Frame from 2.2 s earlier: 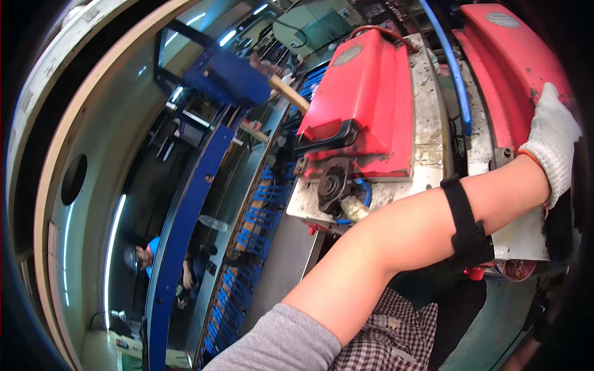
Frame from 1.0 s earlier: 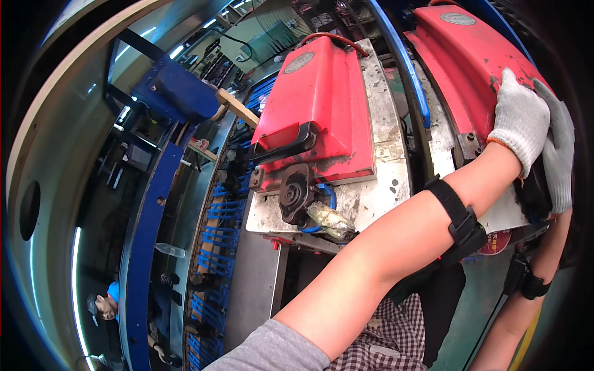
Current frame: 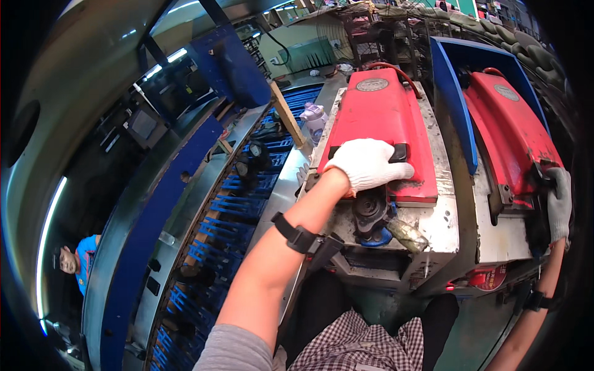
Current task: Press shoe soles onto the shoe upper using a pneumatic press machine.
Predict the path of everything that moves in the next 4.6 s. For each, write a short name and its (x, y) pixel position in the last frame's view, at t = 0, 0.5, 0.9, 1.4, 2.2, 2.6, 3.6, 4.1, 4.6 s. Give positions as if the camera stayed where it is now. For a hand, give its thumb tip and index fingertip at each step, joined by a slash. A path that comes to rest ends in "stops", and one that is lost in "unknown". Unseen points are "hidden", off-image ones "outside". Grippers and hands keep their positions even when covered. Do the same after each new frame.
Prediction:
left hand: (407, 173)/(382, 170) (393, 190)/(373, 192) (386, 200)/(363, 198) (381, 203)/(363, 199) (390, 201)/(369, 199) (400, 199)/(374, 200) (397, 199)/(381, 203) (396, 203)/(381, 204) (402, 199)/(388, 202)
right hand: (555, 190)/(551, 174) (550, 208)/(550, 189) (541, 220)/(541, 202) (554, 133)/(548, 151) (542, 218)/(539, 199) (541, 209)/(540, 195) (543, 217)/(543, 202) stops

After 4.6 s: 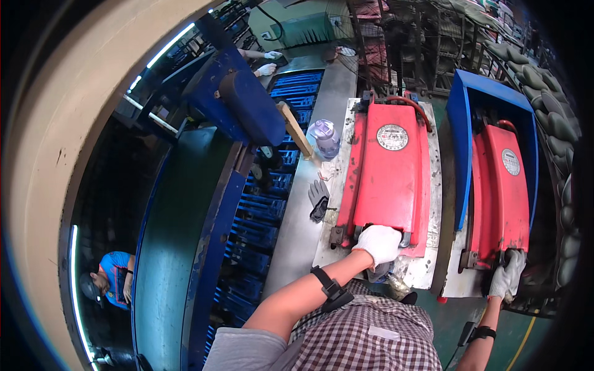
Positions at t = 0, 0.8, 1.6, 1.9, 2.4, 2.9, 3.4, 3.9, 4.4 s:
red press lid with black handle: (388, 176) (390, 179) (404, 144) (385, 155) stops
press latch lever with taped handle: (388, 278) (371, 276) (361, 277) stops
black shoe on a last: hidden hidden (379, 194) (335, 209) (256, 226) (249, 208) stops
black shoe on a last: hidden hidden hidden hidden hidden hidden (234, 268) (295, 238) (405, 242)
left hand: (400, 249)/(389, 246) (398, 249)/(386, 241) (350, 203)/(349, 166) (313, 230)/(329, 223) (259, 219)/(250, 219) (243, 249)/(227, 249) (228, 263)/(232, 263) (284, 259)/(298, 242) (258, 200)/(239, 213)
right hand: (505, 266)/(510, 252) (352, 285)/(348, 292) (381, 202)/(400, 180) (361, 233)/(364, 212) (373, 258)/(375, 249) (379, 256)/(377, 248) (377, 256)/(377, 249) (325, 269)/(332, 237) (415, 277)/(419, 266)

